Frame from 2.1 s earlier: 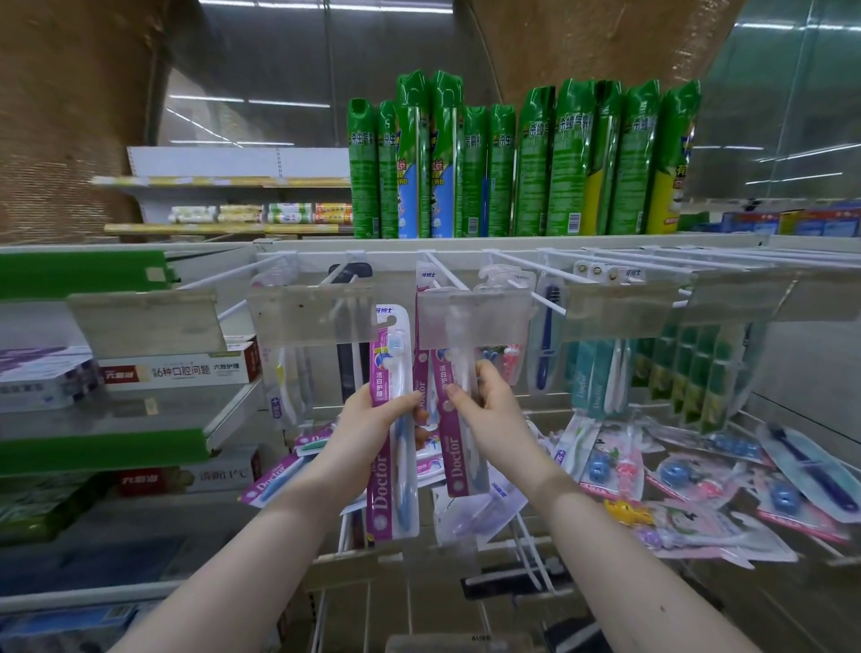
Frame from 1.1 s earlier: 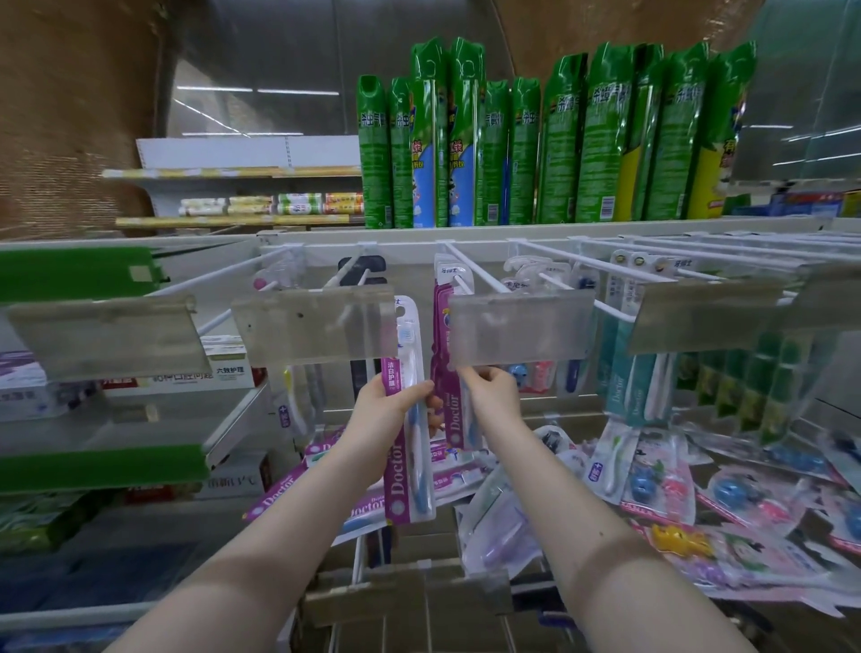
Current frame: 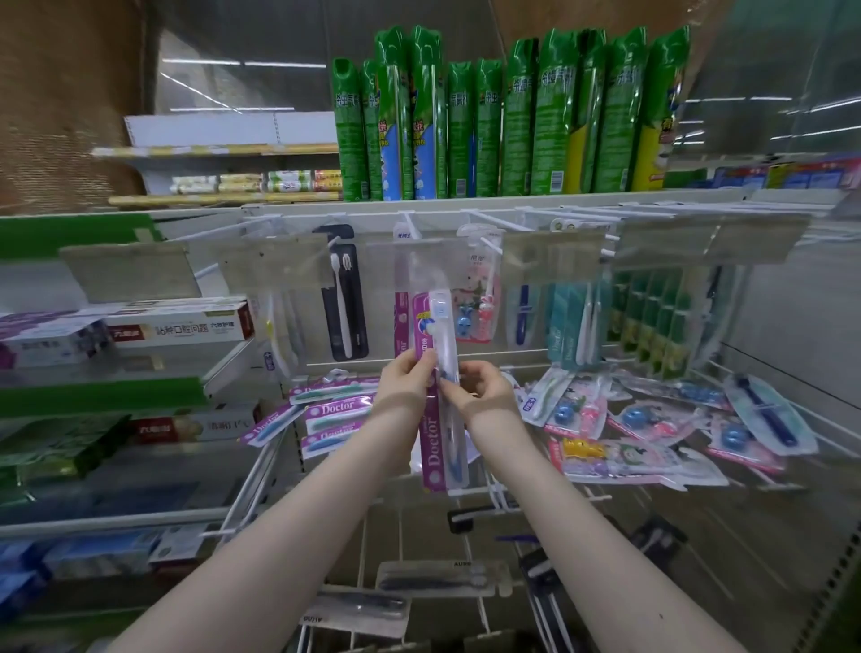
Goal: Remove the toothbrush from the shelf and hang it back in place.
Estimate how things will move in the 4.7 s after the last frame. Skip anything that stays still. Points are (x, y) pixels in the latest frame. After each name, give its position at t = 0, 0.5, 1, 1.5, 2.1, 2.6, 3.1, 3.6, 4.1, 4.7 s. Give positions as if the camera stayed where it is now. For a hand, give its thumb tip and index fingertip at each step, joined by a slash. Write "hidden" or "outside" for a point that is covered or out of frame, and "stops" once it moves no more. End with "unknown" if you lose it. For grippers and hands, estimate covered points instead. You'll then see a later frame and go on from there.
purple Doctor toothbrush pack: (440, 384) (459, 371) (443, 334) (433, 341) (416, 322) (416, 314) (410, 310) stops
purple Doctor pack with green toothbrush: hidden (389, 402) (389, 402) (389, 402) (389, 402) (389, 402) (389, 402) (389, 402) (389, 402) (371, 405)
left hand: (431, 350)/(448, 352) (386, 385)/(393, 384) (377, 371)/(385, 366) (377, 363)/(385, 360) (388, 362)/(386, 351) (388, 355)/(386, 345) (387, 359)/(384, 348) (376, 407)/(371, 387) (353, 400)/(349, 382) (354, 415)/(355, 389)
right hand: (434, 372)/(447, 366) (463, 368)/(471, 362) (446, 341)/(450, 322) (428, 353)/(432, 334) (412, 325)/(423, 318) (415, 315)/(422, 317) (421, 333)/(444, 329) (427, 376)/(442, 369) (385, 421)/(386, 409) (364, 421)/(371, 423)

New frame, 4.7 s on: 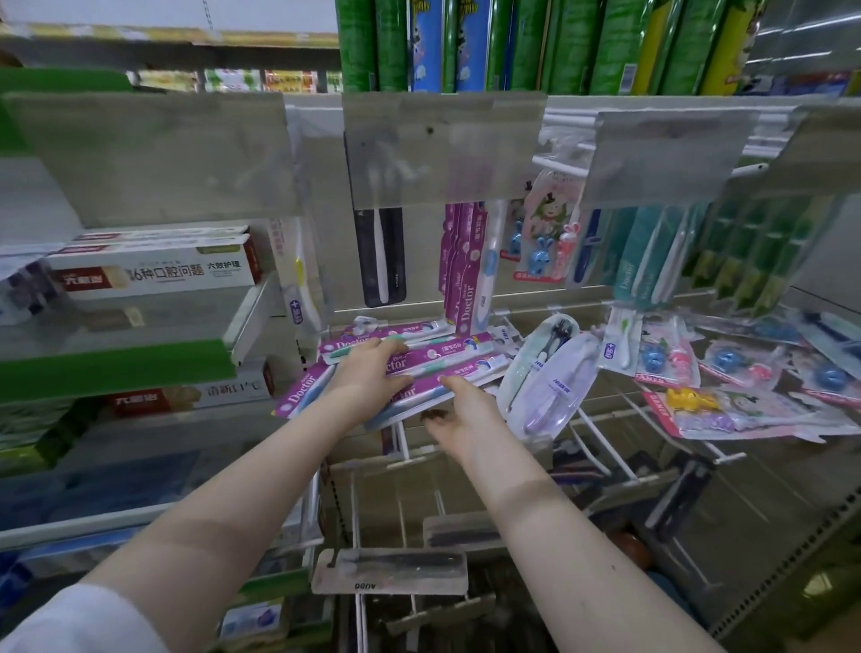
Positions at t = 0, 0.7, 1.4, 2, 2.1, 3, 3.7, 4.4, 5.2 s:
purple Doctor toothbrush pack: (444, 385) (442, 388) (538, 470) (858, 554) outside (604, 333) (603, 289) (596, 282) (567, 264)
purple Doctor pack with green toothbrush: (424, 358) (412, 368) (503, 450) (734, 468) (731, 465) (459, 316) (459, 296) (461, 280) (459, 276)
left hand: (411, 372)/(405, 341) (405, 378)/(387, 357) (488, 436)/(454, 473) (735, 497)/(652, 478) (734, 485)/(656, 474) (471, 343)/(447, 351) (466, 314)/(446, 316) (467, 297)/(447, 297) (464, 296)/(444, 292)
right hand: (430, 380)/(435, 381) (431, 382)/(432, 376) (520, 439)/(511, 414) (760, 488)/(724, 463) (771, 478)/(740, 457) (569, 307)/(564, 305) (562, 277)/(562, 264) (558, 281)/(556, 255) (520, 268)/(522, 256)

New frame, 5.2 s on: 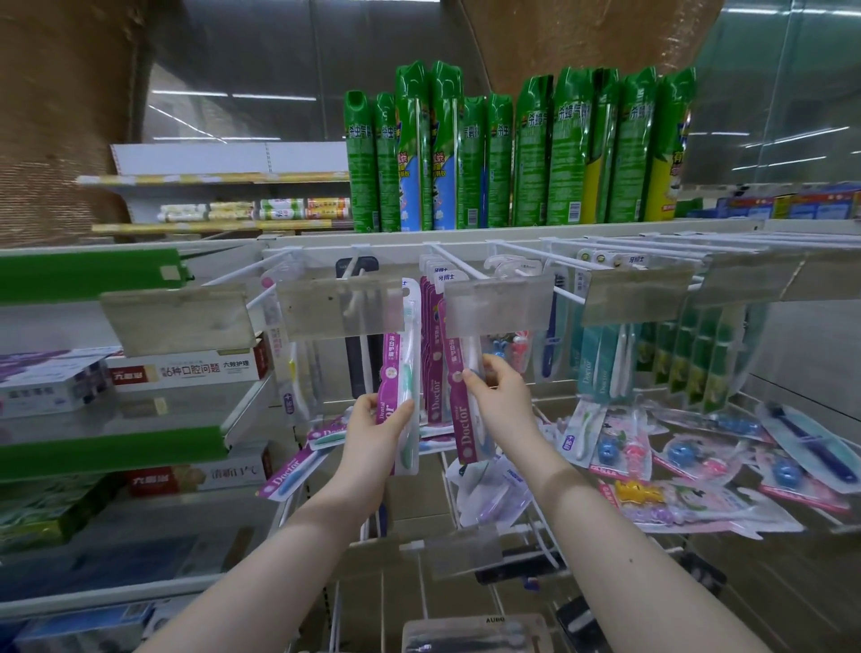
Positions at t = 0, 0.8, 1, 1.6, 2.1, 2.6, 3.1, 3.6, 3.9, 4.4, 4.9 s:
purple Doctor toothbrush pack: (465, 370) (446, 345) (446, 345) (446, 345) (446, 345) (446, 345) hidden hidden hidden hidden hidden
purple Doctor pack with green toothbrush: (400, 377) (410, 370) (421, 375) (500, 409) (484, 379) (460, 370) (449, 349) (443, 353) stops
purple Doctor toothbrush pack: (433, 444) (433, 444) (433, 444) (433, 444) (433, 444) (433, 444) (433, 444) (433, 444) (433, 444) (433, 444) (395, 447)
purple Doctor toothbrush pack: (293, 474) (293, 474) (293, 474) (293, 474) (293, 474) (293, 474) (293, 474) (293, 474) (293, 474) (293, 474) (316, 456)
left hand: (409, 392)/(396, 388) (422, 396)/(408, 390) (438, 416)/(428, 409) (450, 428)/(444, 421) (424, 408)/(420, 400) (414, 391)/(409, 385) (401, 387)/(395, 380) (389, 407)/(383, 396) (344, 436)/(337, 422) (319, 481)/(303, 451) (315, 481)/(294, 455)
right hand: (463, 368)/(471, 357) (454, 372)/(462, 369) (427, 390)/(437, 376) (497, 408)/(499, 399) (486, 380)/(495, 347) (458, 374)/(470, 352) (456, 358)/(462, 351) (459, 383)/(489, 363) (435, 426)/(445, 425) (390, 453)/(398, 456) (391, 442)/(399, 445)

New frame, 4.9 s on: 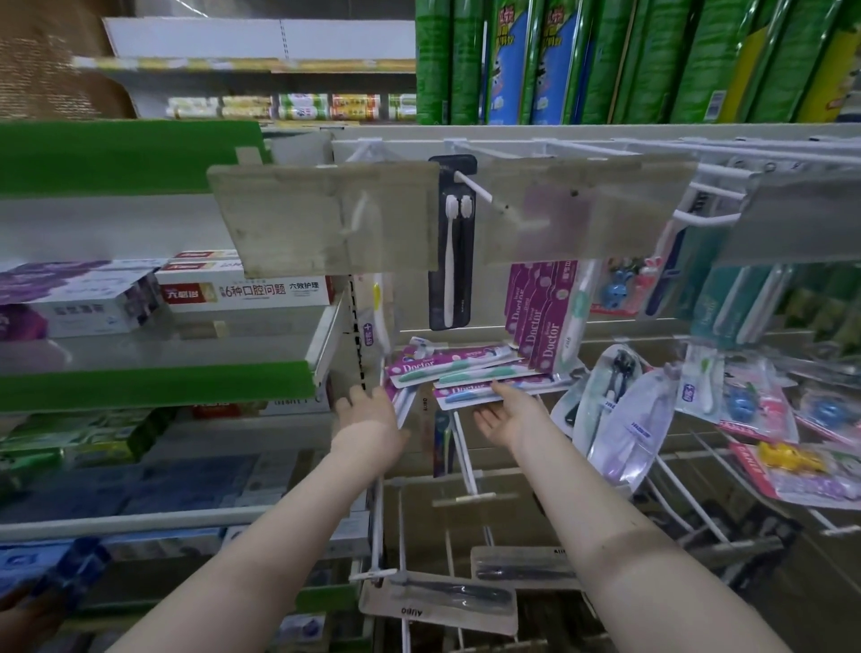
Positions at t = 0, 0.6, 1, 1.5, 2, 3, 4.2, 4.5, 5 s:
purple Doctor toothbrush pack: (495, 390) (489, 401) (479, 424) (545, 505) outside (686, 459) (686, 332) (656, 325) (598, 293)
purple Doctor toothbrush pack: (401, 394) (373, 422) (355, 467) (440, 607) outside (575, 479) (564, 340) (563, 339) (542, 326)
left hand: (402, 421)/(374, 391) (385, 456)/(353, 434) (375, 486)/(346, 478) (434, 568)/(384, 525) outside (534, 423)/(525, 419) (533, 333)/(519, 323) (530, 336)/(521, 326) (518, 324)/(512, 317)
right hand: (483, 383)/(485, 385) (480, 397)/(485, 391) (477, 423)/(479, 416) (553, 488)/(537, 484) (831, 651)/(758, 639) (667, 412)/(652, 432) (649, 315)/(664, 318) (619, 321)/(625, 325) (593, 298)/(592, 291)

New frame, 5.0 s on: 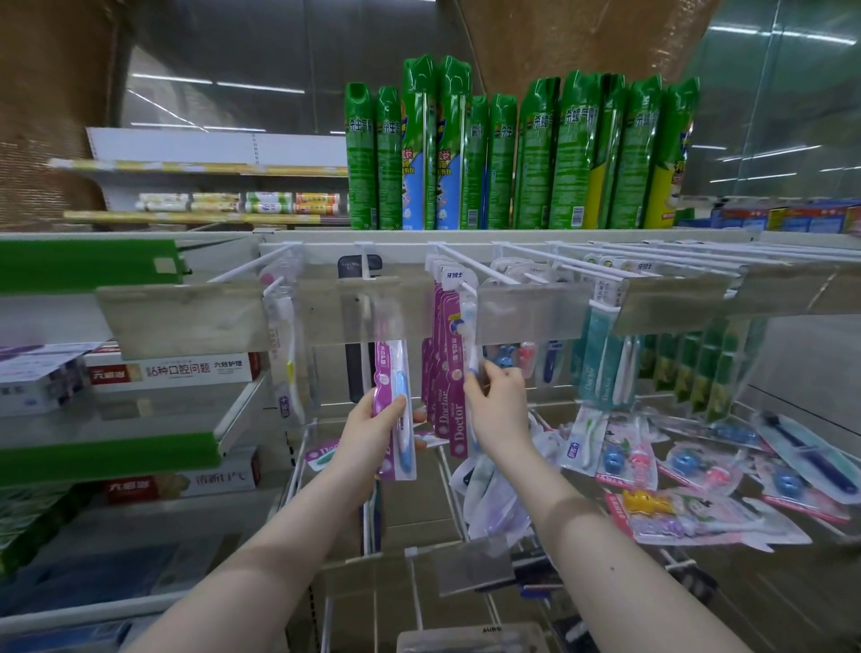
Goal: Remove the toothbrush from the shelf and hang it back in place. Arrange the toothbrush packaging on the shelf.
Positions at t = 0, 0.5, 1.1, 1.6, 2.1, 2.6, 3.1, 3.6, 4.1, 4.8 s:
purple Doctor toothbrush pack: (393, 390) (397, 392) (447, 412) (497, 429) (509, 393) (488, 380) (478, 376) (468, 371) (459, 364) (459, 364)
left hand: (403, 391)/(402, 386) (408, 394)/(405, 384) (460, 446)/(462, 416) (483, 473)/(483, 453) (447, 421)/(447, 405) (442, 399)/(441, 387) (441, 390)/(441, 379) (441, 395)/(441, 387) (444, 411)/(445, 401) (481, 472)/(482, 462)
right hand: (469, 367)/(475, 361) (461, 375)/(493, 357) (449, 420)/(451, 415) (497, 429)/(489, 435) (513, 384)/(503, 392) (488, 386)/(484, 386) (477, 370)/(479, 374) (472, 380)/(492, 376) (486, 416)/(501, 405) (515, 465)/(526, 450)

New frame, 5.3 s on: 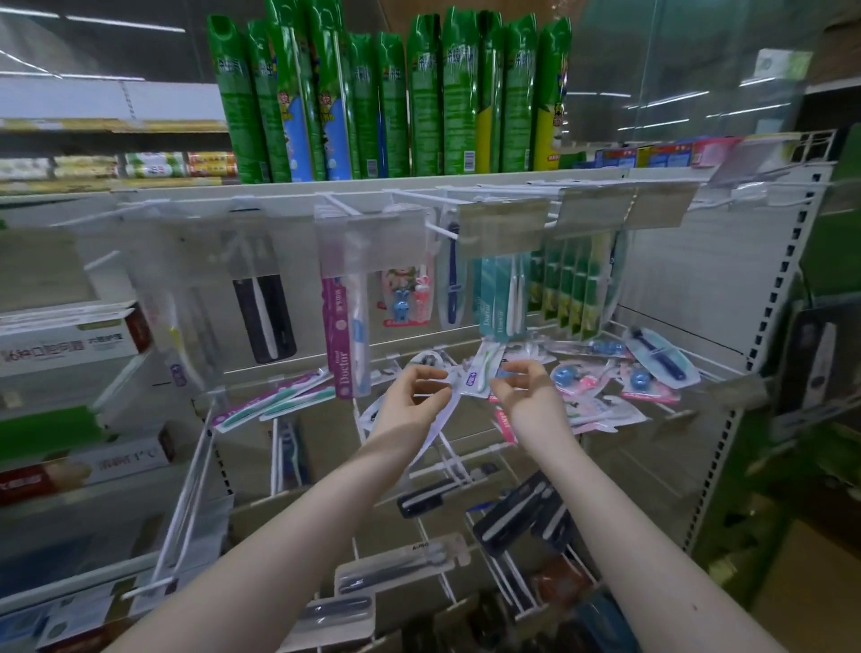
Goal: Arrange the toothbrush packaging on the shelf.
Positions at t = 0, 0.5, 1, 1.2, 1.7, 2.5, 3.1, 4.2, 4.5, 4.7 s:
lavender oval toothbrush pack: (430, 420) (430, 420) (430, 420) (425, 418) (421, 415) (428, 394) (455, 379) (630, 417) (731, 424) (732, 406)
mint oval twin toothbrush pack: (410, 374) (410, 374) (410, 374) (410, 374) (399, 385) (400, 369) (412, 398) (593, 415) (716, 433) (731, 409)
left hand: (447, 385)/(449, 377) (501, 397)/(497, 385) (421, 415)/(404, 392) (408, 412)/(388, 395) (371, 411)/(385, 389) (374, 404)/(397, 384) (394, 396)/(407, 376) (570, 444)/(558, 410) (690, 465)/(669, 412) (711, 395)/(688, 393)
right hand: (492, 373)/(500, 363) (550, 367)/(555, 360) (462, 391)/(466, 383) (433, 406)/(451, 392) (413, 401)/(443, 380) (422, 383)/(444, 366) (454, 362)/(472, 346) (635, 388)/(642, 381) (750, 389)/(737, 391) (756, 365)/(719, 376)

